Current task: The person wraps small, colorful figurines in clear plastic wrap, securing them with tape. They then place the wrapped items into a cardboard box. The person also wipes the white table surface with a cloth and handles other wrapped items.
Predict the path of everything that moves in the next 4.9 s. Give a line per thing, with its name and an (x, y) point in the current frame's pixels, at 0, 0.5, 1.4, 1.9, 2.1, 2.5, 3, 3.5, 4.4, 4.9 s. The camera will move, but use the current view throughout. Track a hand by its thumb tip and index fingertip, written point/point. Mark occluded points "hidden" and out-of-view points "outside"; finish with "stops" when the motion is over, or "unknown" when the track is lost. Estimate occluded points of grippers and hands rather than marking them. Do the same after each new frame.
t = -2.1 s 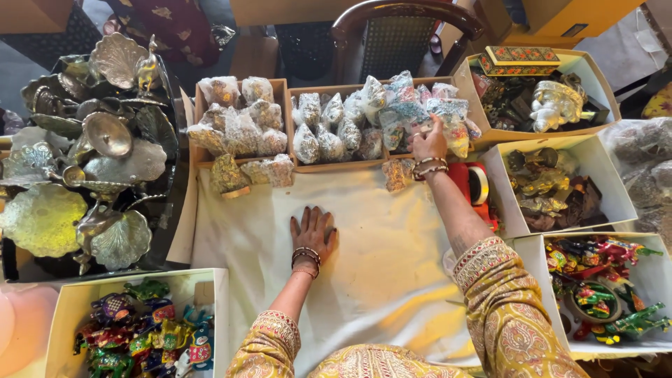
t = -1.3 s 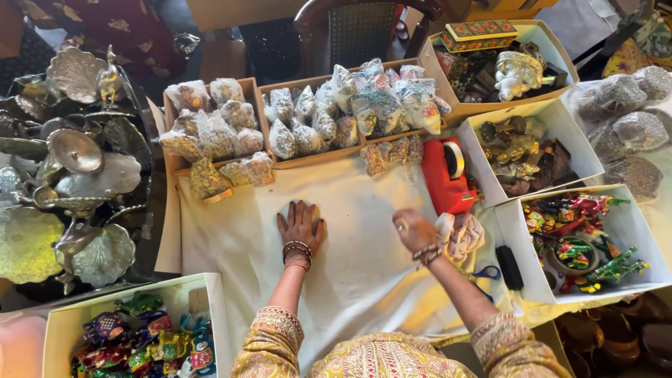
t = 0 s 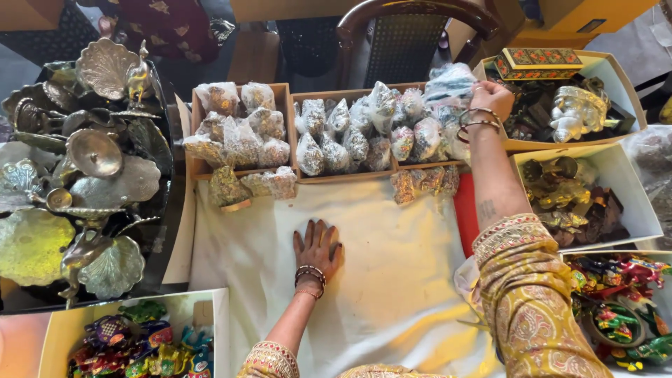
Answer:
bunch of blue-white plastic packets: (450, 85) (446, 99) (440, 101) stops
pale pink wiping cloth: (466, 278) (466, 278) (494, 293) (467, 313) (450, 331) (463, 354) outside outside outside outside
blue-handled scissors: (506, 335) (506, 335) (506, 335) (506, 335) (506, 335) (506, 335) (509, 344) (526, 351) (494, 356) (508, 339)
left hand: (338, 247)/(332, 227) (339, 247)/(332, 228) (343, 258)/(335, 237) (348, 268)/(341, 242) (347, 272)/(340, 246) (345, 273)/(339, 248) (361, 299)/(351, 274) (442, 338)/(435, 323) (471, 338)/(475, 326) (464, 351)/(460, 337)
right hand: (474, 83)/(476, 83) (469, 103)/(478, 104) (458, 299)/(465, 284) (457, 307)/(455, 293) (426, 326)/(428, 303) (414, 339)/(421, 310) (503, 351)/(508, 335) (515, 347)/(517, 334) outside/(515, 351) (505, 360)/(510, 338)

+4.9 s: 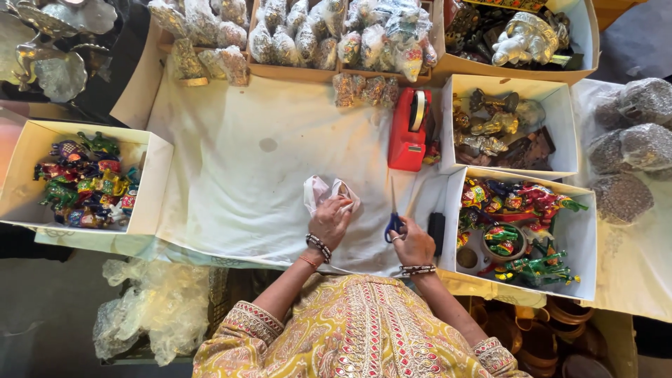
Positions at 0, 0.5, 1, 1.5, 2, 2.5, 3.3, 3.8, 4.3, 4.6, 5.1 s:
pale pink wiping cloth: (329, 196) (325, 201) (322, 202) (308, 202) (296, 204) (292, 213) (292, 205) (287, 203) (272, 216) (282, 229) (386, 209)
small clear plastic scrap: hidden hidden hidden (333, 151) (308, 208) (236, 276) hidden hidden hidden hidden hidden
left hand: (349, 211)/(349, 200) (322, 215)/(314, 190) (319, 215)/(315, 199) (318, 212)/(311, 194) (306, 213)/(307, 203) (229, 283)/(229, 278) (190, 256)/(178, 242) (233, 212)/(221, 191) (265, 214)/(256, 199) (299, 211)/(320, 212) (330, 230)/(327, 210)
right hand: (389, 234)/(399, 218) (396, 218)/(406, 212) (356, 153)/(363, 130) (326, 176)/(328, 162) (316, 232)/(308, 219) (320, 229)/(310, 209) (329, 204)/(328, 181) (336, 214)/(321, 191) (310, 228)/(309, 221) (288, 239)/(285, 219) (385, 202)/(395, 201)

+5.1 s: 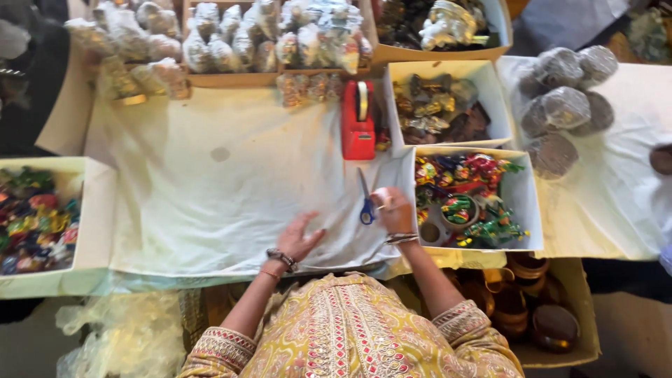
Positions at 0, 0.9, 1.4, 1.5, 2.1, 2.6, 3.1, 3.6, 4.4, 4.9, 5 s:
pale pink wiping cloth: (382, 198) (454, 168) (326, 216) (325, 217) (306, 192) (319, 193) (328, 187) (319, 194) (320, 198) (290, 204) (296, 205)
red painted animal figurine: hidden (442, 161) (302, 209) (304, 210) (304, 198) (307, 193) (313, 201) (312, 209) stops
left hand: (323, 232)/(316, 213) (295, 233)/(281, 205) (287, 208)/(308, 209) (290, 206)/(308, 207) (311, 205)/(318, 196) (302, 195)/(309, 187) (306, 206)/(303, 204) (308, 214)/(311, 203) (312, 211)/(315, 200) (302, 208)/(311, 207) (305, 211)/(314, 214)
right hand: (373, 194)/(382, 192) (444, 159)/(459, 145) (316, 222)/(315, 200) (316, 224)/(314, 204) (307, 177)/(307, 182) (326, 182)/(313, 178) (334, 175)/(335, 178) (321, 179)/(314, 192) (315, 191)/(316, 197) (287, 212)/(290, 206) (294, 208)/(295, 205)

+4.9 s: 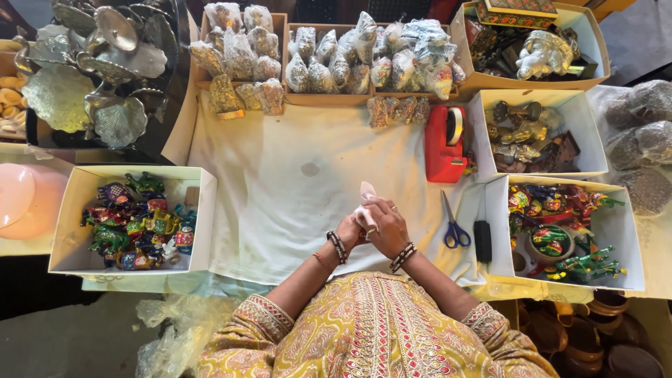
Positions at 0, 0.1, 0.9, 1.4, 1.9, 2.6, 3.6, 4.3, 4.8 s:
pale pink wiping cloth: (366, 206) (369, 208) (405, 199) (389, 204) (380, 204) (382, 212) (371, 207) (388, 204) (399, 208)
red painted animal figurine: (377, 217) (377, 217) (377, 219) (372, 221) (370, 215) (368, 207) hidden (370, 214) (368, 209)
left hand: (366, 213)/(374, 214) (368, 216)/(376, 220) (372, 219)/(372, 210) (377, 225)/(378, 221) (366, 211)/(370, 212) (361, 205)/(364, 206) (369, 216)/(379, 222) (367, 207)/(377, 210) (365, 207)/(371, 204)
right hand: (363, 213)/(365, 207) (367, 210)/(367, 208) (433, 187)/(417, 194) (385, 199)/(386, 205) (373, 212)/(377, 200) (380, 207)/(381, 199) (364, 218)/(367, 205) (396, 194)/(389, 204) (398, 199)/(399, 210)

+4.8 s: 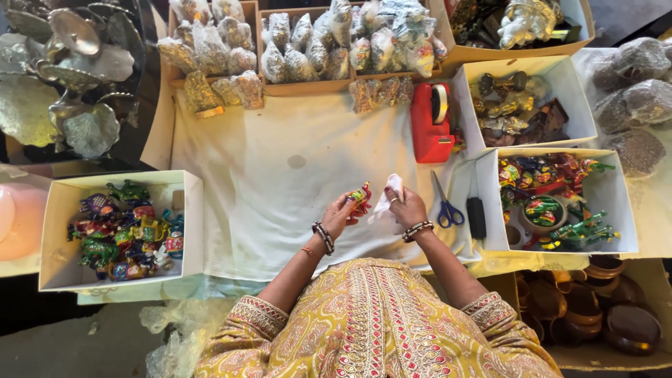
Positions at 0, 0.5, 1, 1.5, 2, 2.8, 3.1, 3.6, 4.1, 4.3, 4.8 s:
pale pink wiping cloth: (388, 195) (426, 188) (495, 199) (388, 201) (389, 202) (374, 207) (373, 206) (486, 52) (464, 43) (485, 38) (529, 35)
red painted animal figurine: (358, 200) (408, 192) hidden hidden hidden hidden hidden hidden hidden hidden hidden
left hand: (354, 198)/(361, 194) (346, 203)/(351, 199) (324, 206)/(327, 203) (273, 195)/(275, 189) (273, 196)/(265, 185) (319, 214)/(310, 193) (319, 210)/(311, 193) (315, 208)/(310, 193) stops
right hand: (386, 187)/(390, 198) (430, 193)/(433, 190) (498, 190)/(503, 188) (384, 202)/(389, 194) (384, 202)/(394, 196) (370, 212)/(379, 202) (370, 213)/(375, 206) (482, 50)/(496, 48) (467, 54)/(477, 43) (485, 29)/(520, 18) (525, 32)/(542, 24)

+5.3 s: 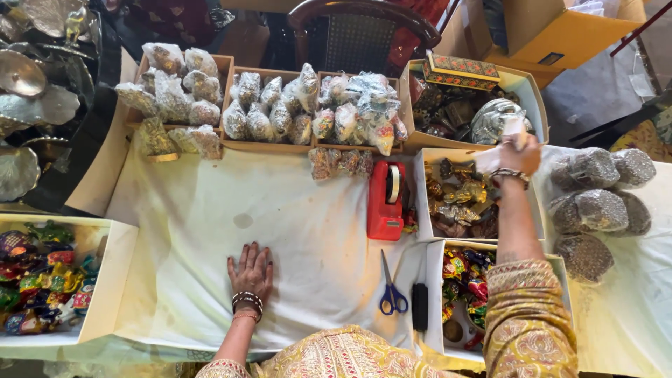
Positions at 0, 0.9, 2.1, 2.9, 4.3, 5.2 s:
pale pink wiping cloth: (500, 146) (320, 287) (527, 278) (380, 281) (315, 264) (326, 262)
silver Ganesha statue: (497, 122) (512, 127) stops
green painted animal figurine: hidden hidden (543, 272) (347, 274) (318, 298) (322, 293)
left hand: (269, 265)/(266, 249) (271, 267)/(267, 248) (275, 276)/(273, 255) (321, 275)/(332, 263) (313, 279)/(329, 285) (315, 276)/(328, 280)
right hand: (508, 136)/(520, 137) (329, 291)/(320, 277) (535, 273)/(547, 260) (381, 281)/(377, 274) (315, 262)/(323, 267) (329, 249)/(322, 256)

